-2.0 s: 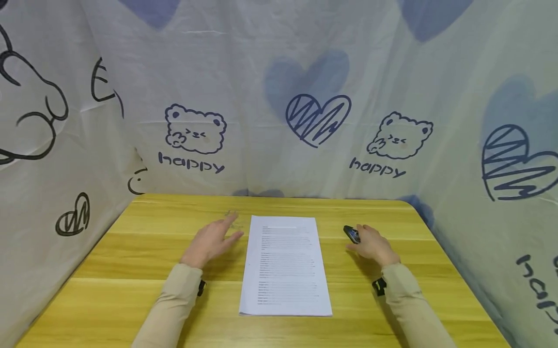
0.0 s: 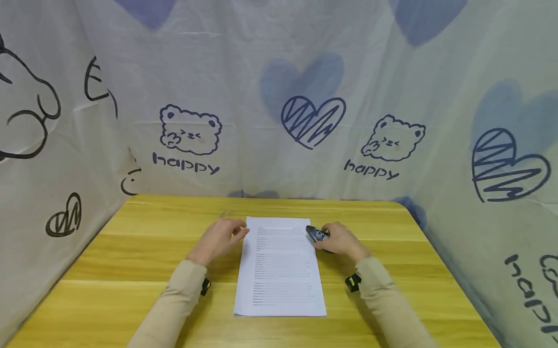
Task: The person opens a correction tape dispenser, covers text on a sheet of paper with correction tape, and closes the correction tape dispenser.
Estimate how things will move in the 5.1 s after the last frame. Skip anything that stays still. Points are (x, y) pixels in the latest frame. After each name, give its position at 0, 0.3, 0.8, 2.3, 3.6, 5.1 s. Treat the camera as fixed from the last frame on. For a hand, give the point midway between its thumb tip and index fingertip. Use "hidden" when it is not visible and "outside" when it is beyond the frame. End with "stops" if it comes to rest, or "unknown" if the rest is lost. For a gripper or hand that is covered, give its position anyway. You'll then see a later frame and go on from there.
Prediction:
blue and black correction tape dispenser: (316, 234) (309, 236) (297, 237) (281, 239) (282, 241) (289, 226)
left hand: (249, 228) (252, 230) (259, 231) (273, 235) (274, 239) (249, 237)
right hand: (315, 234) (307, 235) (293, 237) (276, 238) (278, 239) (283, 225)

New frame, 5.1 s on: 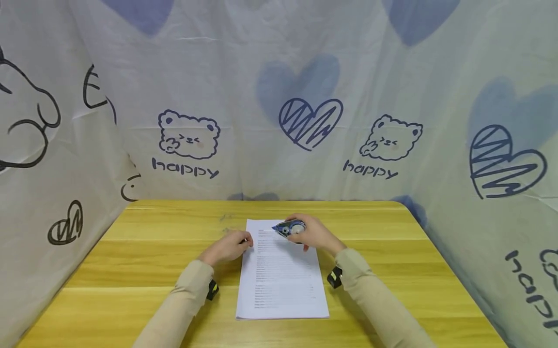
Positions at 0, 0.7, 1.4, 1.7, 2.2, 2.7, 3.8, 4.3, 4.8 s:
blue and black correction tape dispenser: (289, 228) (284, 225) (280, 228) stops

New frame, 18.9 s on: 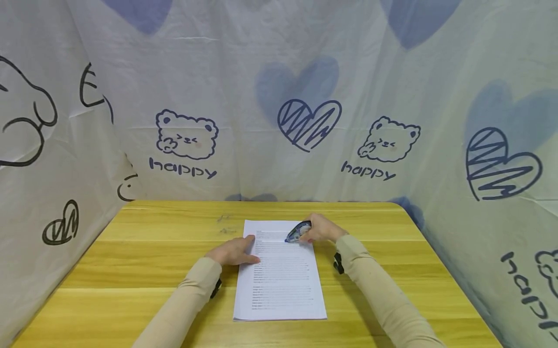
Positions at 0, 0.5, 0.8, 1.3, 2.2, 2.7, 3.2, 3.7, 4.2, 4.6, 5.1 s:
blue and black correction tape dispenser: (298, 231) (298, 231) (298, 231) (300, 232) (302, 232) (303, 231) (305, 231) (306, 232) stops

